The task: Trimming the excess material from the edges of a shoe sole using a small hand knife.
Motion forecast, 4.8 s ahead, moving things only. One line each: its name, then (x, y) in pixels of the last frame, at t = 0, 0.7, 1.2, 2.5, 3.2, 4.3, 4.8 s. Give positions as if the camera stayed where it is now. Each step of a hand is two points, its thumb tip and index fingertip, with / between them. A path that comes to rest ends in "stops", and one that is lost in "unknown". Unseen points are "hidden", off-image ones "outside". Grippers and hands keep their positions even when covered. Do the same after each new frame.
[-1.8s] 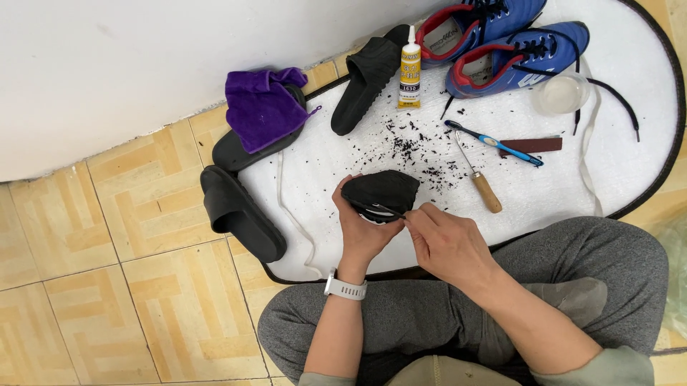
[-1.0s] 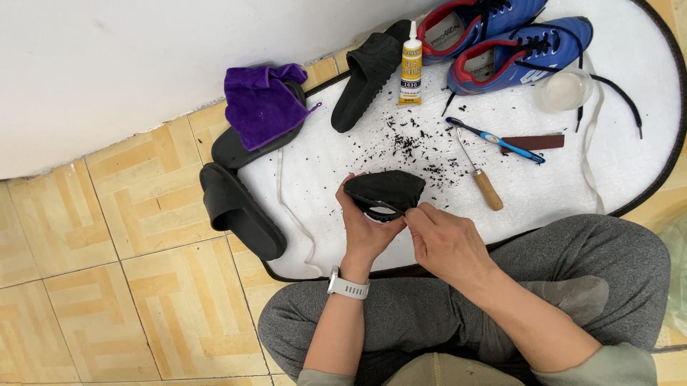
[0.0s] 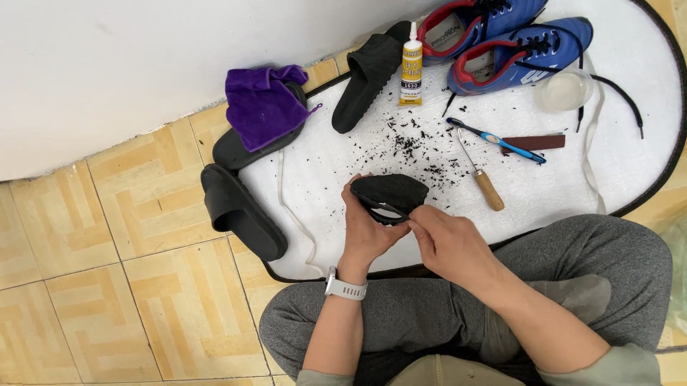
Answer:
black shoe: (389, 196) (379, 189) stops
left hand: (409, 224)/(359, 178) (406, 215)/(347, 172) (403, 211)/(343, 173) (408, 219)/(348, 172) (407, 217)/(347, 171) (407, 212)/(343, 174) (406, 212)/(340, 174)
right hand: (415, 220)/(417, 232) (409, 237)/(410, 226) (413, 215)/(410, 220) (411, 219)/(406, 225) stops

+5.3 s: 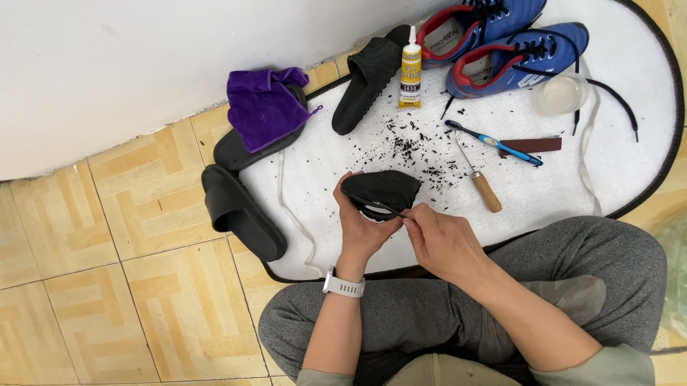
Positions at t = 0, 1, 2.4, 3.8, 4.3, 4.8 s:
black shoe: (380, 193) (383, 195) (394, 194) (387, 192) (397, 198) (390, 195)
left hand: (405, 215)/(349, 176) (408, 217)/(354, 178) (419, 223)/(360, 178) (416, 218)/(357, 177) (420, 227)/(369, 182) (420, 222)/(363, 180)
right hand: (406, 219)/(409, 219) (423, 222)/(397, 200) (422, 233)/(390, 207) (420, 234)/(396, 201) (412, 230)/(404, 211) (426, 234)/(399, 197)

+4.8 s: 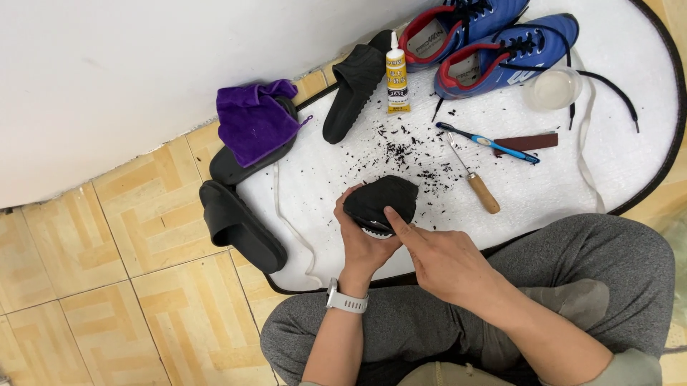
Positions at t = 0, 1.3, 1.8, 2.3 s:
black shoe: (380, 204) (393, 213) stops
left hand: (412, 230)/(352, 190) (415, 242)/(370, 197) (421, 235)/(374, 200) (421, 238)/(372, 202)
right hand: (415, 244)/(387, 208) (420, 255)/(401, 224) (424, 269)/(404, 229) (416, 264)/(400, 228)

